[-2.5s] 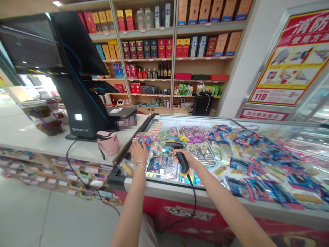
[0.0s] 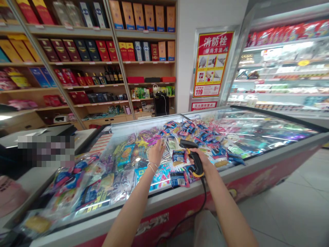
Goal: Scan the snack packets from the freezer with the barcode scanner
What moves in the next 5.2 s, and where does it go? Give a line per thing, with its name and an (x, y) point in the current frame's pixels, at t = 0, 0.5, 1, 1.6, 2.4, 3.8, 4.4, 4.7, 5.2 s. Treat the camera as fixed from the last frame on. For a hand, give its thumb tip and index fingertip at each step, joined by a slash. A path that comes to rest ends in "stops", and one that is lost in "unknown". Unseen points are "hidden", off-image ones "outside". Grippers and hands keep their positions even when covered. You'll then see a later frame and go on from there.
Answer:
black and yellow barcode scanner: (194, 155) (194, 155) (193, 149) (128, 177) (126, 183) (163, 162) (198, 146) stops
clear packet with yellow snack: (164, 144) (164, 144) (146, 143) (75, 182) (80, 178) hidden hidden hidden hidden
blue and pink snack packet: (179, 157) (179, 157) (179, 157) (179, 157) (179, 157) hidden (179, 155) (179, 157) (172, 150)
left hand: (164, 146)/(161, 140) (164, 146)/(162, 140) (150, 146)/(145, 140) (80, 183)/(71, 176) (84, 187)/(85, 178) (105, 173)/(107, 167) (180, 159)/(179, 148) (179, 163)/(179, 151) (172, 155)/(171, 147)
right hand: (190, 150)/(189, 153) (190, 150)/(188, 152) (187, 143)/(187, 146) (124, 170)/(124, 175) (122, 178)/(122, 182) (160, 157)/(159, 160) (195, 141)/(195, 144) stops

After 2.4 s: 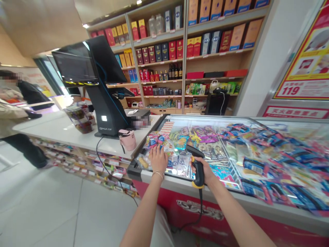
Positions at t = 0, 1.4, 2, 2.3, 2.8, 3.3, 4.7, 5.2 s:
black and yellow barcode scanner: (197, 164) (242, 162) (299, 163) (293, 164) (293, 164) (289, 168) (289, 173) (312, 169)
blue and pink snack packet: (254, 167) hidden (254, 162) (252, 165) (242, 154) (229, 140) (235, 143) (231, 140)
left hand: (165, 153)/(164, 147) (181, 149)/(181, 145) (258, 167)/(258, 155) (253, 171)/(255, 159) (242, 159)/(242, 150) (228, 146)/(229, 136) (231, 149)/(234, 135) (227, 147)/(228, 134)
right hand: (195, 158)/(193, 161) (239, 155)/(236, 157) (295, 156)/(293, 160) (289, 156)/(285, 159) (288, 156)/(286, 159) (289, 160)/(277, 161) (281, 163)/(276, 169) (303, 160)/(288, 161)

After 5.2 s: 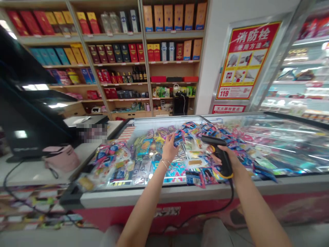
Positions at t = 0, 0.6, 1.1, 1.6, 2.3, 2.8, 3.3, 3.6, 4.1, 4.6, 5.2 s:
black and yellow barcode scanner: (221, 152) (149, 162) (135, 170) (135, 169) (172, 157) (223, 148) (216, 142) (214, 144) (212, 145) stops
blue and pink snack packet: (178, 139) (99, 163) (95, 173) (97, 172) (94, 176) stops
clear packet with yellow snack: (194, 154) (194, 154) (194, 154) (194, 154) (194, 154) (194, 154) (194, 154) (193, 154) (181, 136) stops
left hand: (175, 146)/(175, 133) (104, 167)/(97, 160) (104, 172)/(89, 166) (105, 172)/(92, 166) (135, 161)/(127, 150) (172, 141)/(172, 135) (191, 150)/(190, 146) (192, 155)/(190, 151) (183, 141)/(182, 145) stops
right hand: (216, 147)/(210, 149) (146, 155)/(142, 161) (132, 162)/(130, 170) (133, 162)/(129, 169) (169, 151)/(168, 154) (216, 141)/(218, 144) (211, 138)/(212, 141) (209, 139)/(210, 141) (206, 141)/(208, 143) stops

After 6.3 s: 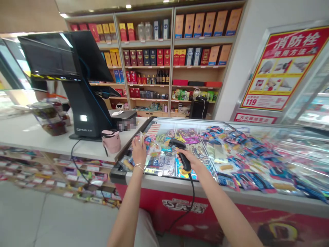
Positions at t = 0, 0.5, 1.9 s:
black and yellow barcode scanner: (181, 153) (176, 153) (242, 145)
clear packet with yellow snack: (141, 139) (143, 144) (149, 143)
left hand: (144, 143)/(139, 137) (151, 146)/(145, 141) (187, 136)/(183, 132)
right hand: (176, 150)/(178, 153) (171, 150)/(173, 154) (234, 139)/(237, 143)

